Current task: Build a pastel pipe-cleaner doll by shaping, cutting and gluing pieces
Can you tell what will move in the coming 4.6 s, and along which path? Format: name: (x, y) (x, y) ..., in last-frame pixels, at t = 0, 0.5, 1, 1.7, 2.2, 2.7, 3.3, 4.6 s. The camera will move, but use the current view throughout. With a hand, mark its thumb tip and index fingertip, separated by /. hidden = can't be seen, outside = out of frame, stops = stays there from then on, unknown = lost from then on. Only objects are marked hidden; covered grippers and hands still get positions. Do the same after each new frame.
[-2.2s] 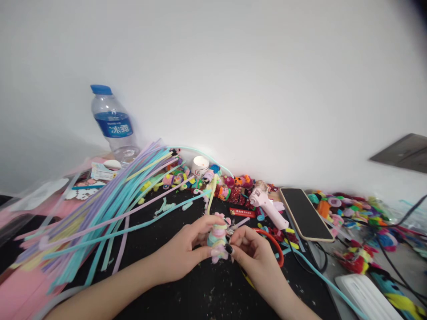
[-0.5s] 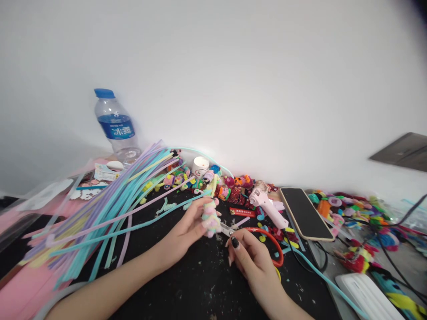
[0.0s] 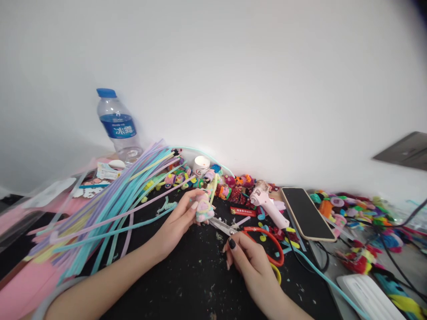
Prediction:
pastel pipe-cleaner doll: (204, 209) (209, 216) (211, 217) (204, 207) (202, 208) (188, 197) (199, 203) (211, 215)
pink hot glue gun: (268, 204) (268, 204) (268, 204) (268, 204) (268, 204) (268, 204) (267, 200) (290, 191)
left hand: (197, 202)/(205, 194) (205, 217)/(216, 207) (210, 227)/(219, 214) (207, 214)/(208, 194) (209, 216)/(211, 202) (198, 200)/(197, 188) (205, 211)/(206, 194) (213, 223)/(219, 206)
right hand: (230, 241)/(228, 257) (229, 242)/(228, 258) (229, 242)/(228, 260) (231, 242)/(229, 258) (230, 243)/(229, 259) (230, 242)/(229, 260) (272, 211)/(277, 197) (281, 205)/(278, 201)

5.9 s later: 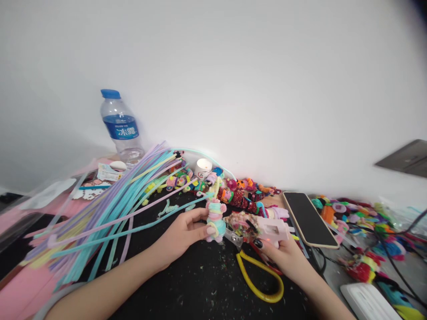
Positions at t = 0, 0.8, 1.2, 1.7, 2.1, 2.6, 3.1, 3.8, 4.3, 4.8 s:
pastel pipe-cleaner doll: (216, 221) (215, 221) (215, 220) (214, 220) (212, 217) (225, 254) (206, 240) (211, 217) (214, 222) (215, 221)
pink hot glue gun: (262, 228) (261, 229) (261, 229) (261, 232) (279, 220) (266, 207) (269, 210) stops
small teal pipe-cleaner doll arm: (190, 207) (190, 207) (190, 207) (190, 207) (190, 207) (190, 207) (208, 211) (237, 218) (231, 222) (231, 220)
left hand: (215, 229)/(219, 213) (215, 229)/(220, 213) (216, 228)/(220, 212) (216, 228)/(219, 213) (214, 223)/(218, 209) (226, 272)/(234, 248) (193, 244)/(213, 232) (214, 225)/(217, 214) (217, 231)/(219, 216) (217, 231)/(219, 216)
right hand: (255, 240)/(263, 254) (255, 239)/(263, 253) (255, 240)/(259, 250) (256, 241)/(249, 236) (269, 229)/(262, 219) (271, 216)/(274, 202) (198, 222)/(192, 218) (239, 219)/(240, 214) (237, 226)/(237, 222) (236, 228)/(236, 221)

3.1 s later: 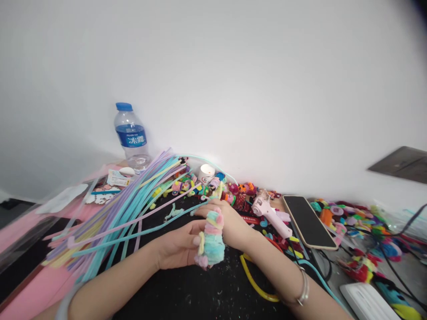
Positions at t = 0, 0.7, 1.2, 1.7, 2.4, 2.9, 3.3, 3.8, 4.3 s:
pastel pipe-cleaner doll: (212, 240) (216, 219) (218, 224) (219, 223) (218, 222) (219, 221) (220, 222) stops
small teal pipe-cleaner doll arm: (213, 214) (239, 220) (234, 224) (234, 222) (232, 224) (231, 225) (231, 226) stops
left hand: (201, 243)/(218, 233) (219, 227)/(221, 216) (221, 233)/(222, 219) (221, 233)/(223, 218) (220, 233)/(219, 216) (220, 231)/(220, 216) (220, 233)/(221, 216) (220, 234)/(222, 217) (221, 236)/(222, 221)
right hand: (203, 224)/(197, 221) (242, 220)/(242, 217) (240, 227)/(240, 224) (239, 229)/(239, 223) (236, 230)/(234, 230) (236, 230)/(232, 228) (235, 230)/(232, 229) stops

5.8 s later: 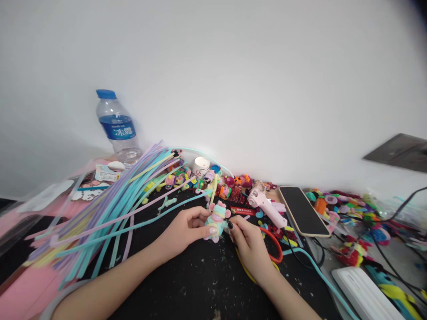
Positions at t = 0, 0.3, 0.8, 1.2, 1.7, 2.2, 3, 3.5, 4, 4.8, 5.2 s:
pastel pipe-cleaner doll: (218, 221) (217, 222) (217, 222) (217, 222) (214, 215) (207, 204) (203, 213) (183, 230) (183, 230) (210, 208) (216, 205)
small teal pipe-cleaner doll arm: (225, 225) (225, 226) (225, 226) (225, 226) (226, 217) (218, 204) (215, 211) (178, 244) (178, 244) (205, 218) (231, 206)
small teal pipe-cleaner doll arm: (170, 202) (170, 202) (170, 202) (170, 202) (170, 202) (170, 202) (170, 202) (173, 198) (175, 194) (181, 186) (200, 203)
left hand: (218, 231)/(218, 222) (218, 232)/(216, 225) (218, 232)/(214, 227) (217, 232)/(214, 227) (216, 224)/(217, 212) (209, 215)/(204, 203) (205, 223)/(207, 206) (173, 193)/(181, 191) (175, 195)/(178, 196) (183, 188)/(183, 182) (200, 205)/(206, 194)
right hand: (230, 224)/(231, 236) (229, 225)/(231, 238) (229, 225)/(231, 238) (229, 225)/(231, 238) (241, 217)/(233, 227) (242, 217)/(232, 221) (240, 217)/(232, 222) (240, 217)/(231, 221) (232, 227)/(227, 222) (213, 220)/(214, 205) (222, 214)/(219, 205)

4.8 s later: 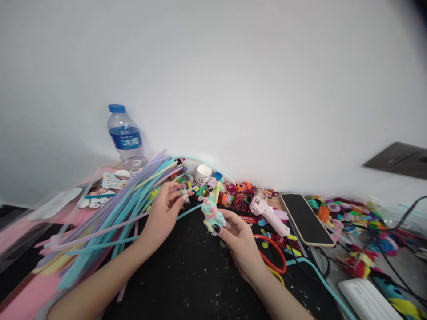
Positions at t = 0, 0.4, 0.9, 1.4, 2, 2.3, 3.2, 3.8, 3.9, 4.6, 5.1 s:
pastel pipe-cleaner doll: (213, 216) (219, 213) (212, 211) (205, 204) (204, 206) (204, 209) (207, 217) (206, 217) (206, 217) (205, 210) (207, 202)
pink hot glue gun: (268, 212) (268, 212) (268, 212) (265, 209) (266, 207) (281, 210) (243, 236) (243, 236) (243, 236) (256, 228) (263, 207)
small teal pipe-cleaner doll arm: (209, 227) (233, 214) (224, 213) (215, 204) hidden hidden hidden hidden hidden hidden (217, 208)
small teal pipe-cleaner doll arm: (185, 194) (203, 211) hidden hidden hidden hidden hidden hidden hidden hidden hidden
left hand: (187, 196)/(186, 190) (203, 213)/(209, 202) (212, 225)/(215, 216) (206, 215)/(207, 209) (206, 217)/(201, 210) (202, 220)/(198, 210) (201, 228)/(202, 218) (199, 227)/(202, 217) (199, 226)/(202, 218) (203, 220)/(200, 211) (205, 213)/(208, 211)
right hand: (216, 228)/(217, 213) (224, 222)/(221, 213) (219, 224)/(224, 218) (266, 217)/(272, 202) (266, 214)/(273, 206) (269, 217)/(269, 209) (235, 244)/(245, 249) (236, 244)/(243, 248) (237, 244)/(243, 247) (248, 231)/(248, 231) (265, 215)/(271, 201)

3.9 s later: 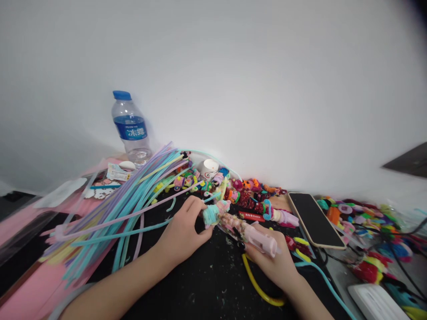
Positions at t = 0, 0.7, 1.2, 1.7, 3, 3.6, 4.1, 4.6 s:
pastel pipe-cleaner doll: (214, 213) (212, 206) (215, 198) (227, 211) (241, 215) (240, 216) (237, 218) (236, 220)
pink hot glue gun: (252, 235) (265, 227) (272, 206) (277, 210) stops
small teal pipe-cleaner doll arm: hidden hidden (227, 206) (239, 218) (252, 213) (251, 215) (248, 216) (247, 215)
small teal pipe-cleaner doll arm: hidden hidden hidden hidden (211, 211) (213, 209) (218, 218) (214, 214)
left hand: (206, 223)/(210, 214) (210, 216)/(207, 207) (213, 210)/(216, 208) (227, 226)/(228, 215) (213, 213)/(211, 202) (213, 213)/(212, 204) (217, 219)/(216, 213) (212, 210)/(210, 210)
right hand: (245, 243)/(251, 247) (257, 230)/(257, 230) (274, 214)/(281, 200) (234, 237)/(236, 217) (251, 230)/(248, 217) (250, 229)/(247, 217) (247, 230)/(245, 219) (246, 229)/(242, 216)

